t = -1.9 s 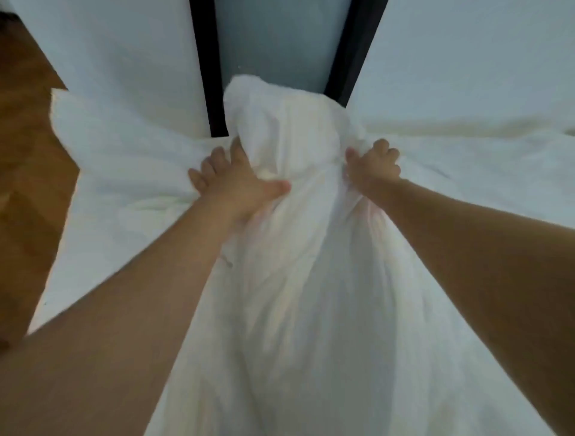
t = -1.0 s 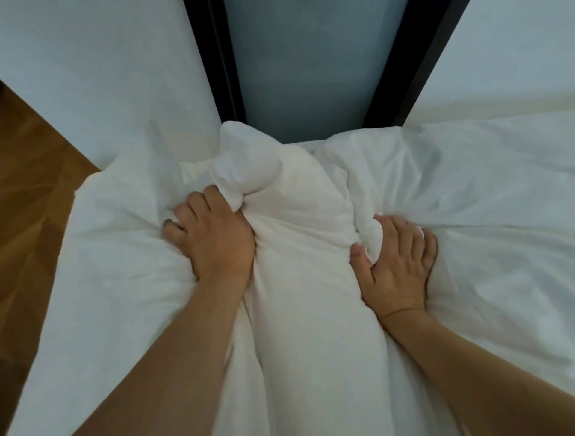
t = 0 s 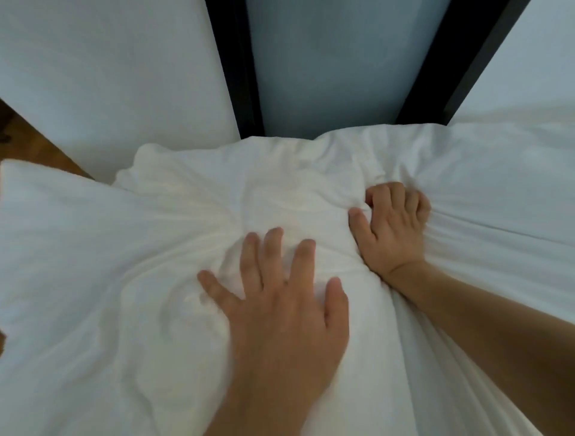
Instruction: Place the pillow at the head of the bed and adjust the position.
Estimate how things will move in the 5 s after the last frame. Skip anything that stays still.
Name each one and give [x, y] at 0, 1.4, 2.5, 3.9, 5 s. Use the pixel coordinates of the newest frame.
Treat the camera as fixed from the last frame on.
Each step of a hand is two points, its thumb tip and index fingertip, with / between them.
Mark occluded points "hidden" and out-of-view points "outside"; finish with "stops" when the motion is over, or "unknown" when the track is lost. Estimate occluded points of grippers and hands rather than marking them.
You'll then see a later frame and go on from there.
white quilt: [296, 252] outside outside hidden hidden
left hand: [322, 289]/[302, 249] outside unknown
right hand: [358, 208]/[369, 204] outside outside unknown

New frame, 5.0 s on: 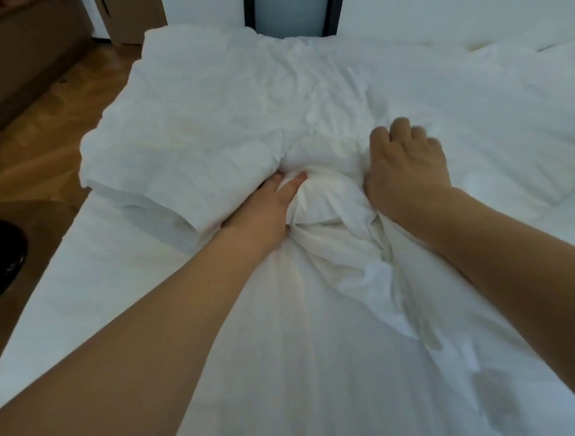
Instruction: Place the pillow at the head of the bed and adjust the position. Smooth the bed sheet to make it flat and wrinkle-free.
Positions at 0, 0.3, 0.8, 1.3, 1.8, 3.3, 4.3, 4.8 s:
white quilt: [323, 171] [336, 159] [388, 147] [437, 284] outside outside outside outside
left hand: [289, 206]/[298, 168] [273, 175]/[277, 177] [287, 245]/[263, 144] outside outside outside outside [544, 155]/[534, 155]
right hand: [378, 164]/[382, 148] [338, 298]/[348, 233] [524, 174]/[422, 170] outside outside outside outside outside

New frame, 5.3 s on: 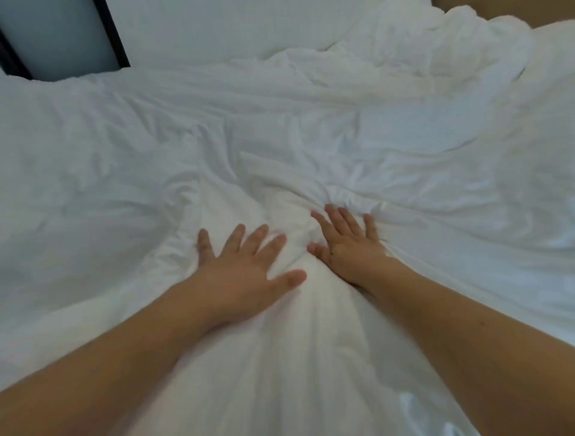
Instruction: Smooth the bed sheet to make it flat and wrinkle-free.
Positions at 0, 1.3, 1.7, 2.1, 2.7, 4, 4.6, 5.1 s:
white quilt: [296, 216] [256, 258] [241, 291] [361, 327] [401, 109] hidden hidden hidden
left hand: [289, 264]/[279, 229] [185, 326]/[192, 316] [175, 321]/[189, 309] unknown
right hand: [309, 243]/[314, 210] [342, 294]/[307, 261] outside outside outside/[491, 15] unknown

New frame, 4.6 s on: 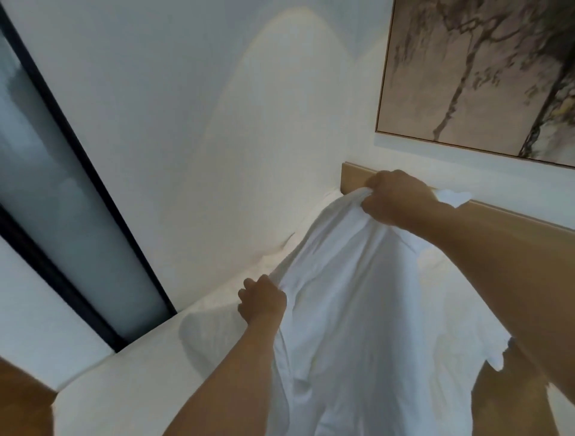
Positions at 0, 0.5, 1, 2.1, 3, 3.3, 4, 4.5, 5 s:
white quilt: [350, 315] [387, 286] [430, 290] [477, 241] [386, 272] [359, 296] [360, 227] [346, 232] [346, 230]
left hand: [270, 292]/[268, 285] [279, 182]/[269, 170] [351, 227]/[344, 228] [418, 171]/[418, 170] [398, 303]/[371, 296] [371, 328]/[357, 312] [349, 194]/[348, 189] [344, 220]/[335, 215] [346, 212]/[340, 207]
right hand: [376, 198]/[365, 200] [442, 192]/[452, 198] [476, 213]/[472, 205] [515, 211]/[513, 208] [411, 273]/[398, 264] [384, 310]/[370, 296] [366, 204]/[367, 203] [360, 237]/[358, 229] [355, 235]/[355, 226]

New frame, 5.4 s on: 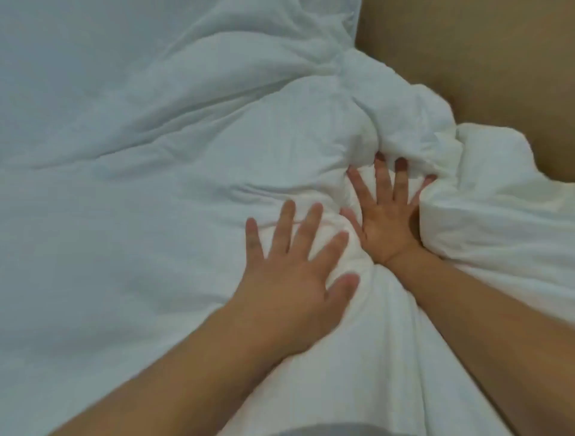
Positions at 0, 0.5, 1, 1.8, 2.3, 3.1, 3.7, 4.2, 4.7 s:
white quilt: [279, 207] outside hidden hidden hidden hidden hidden hidden hidden
left hand: [347, 256]/[340, 210] outside unknown
right hand: [341, 208]/[350, 171] outside unknown

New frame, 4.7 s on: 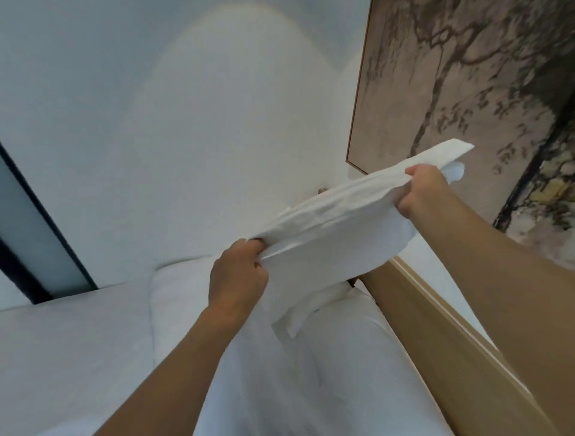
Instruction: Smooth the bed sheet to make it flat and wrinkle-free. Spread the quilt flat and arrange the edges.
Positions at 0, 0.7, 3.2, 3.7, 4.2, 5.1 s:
white quilt: [287, 288] [268, 293] hidden hidden [252, 286] [260, 255]
left hand: [248, 265]/[268, 252] [257, 266]/[262, 271] unknown
right hand: [403, 173]/[405, 166] [296, 262]/[277, 217] unknown

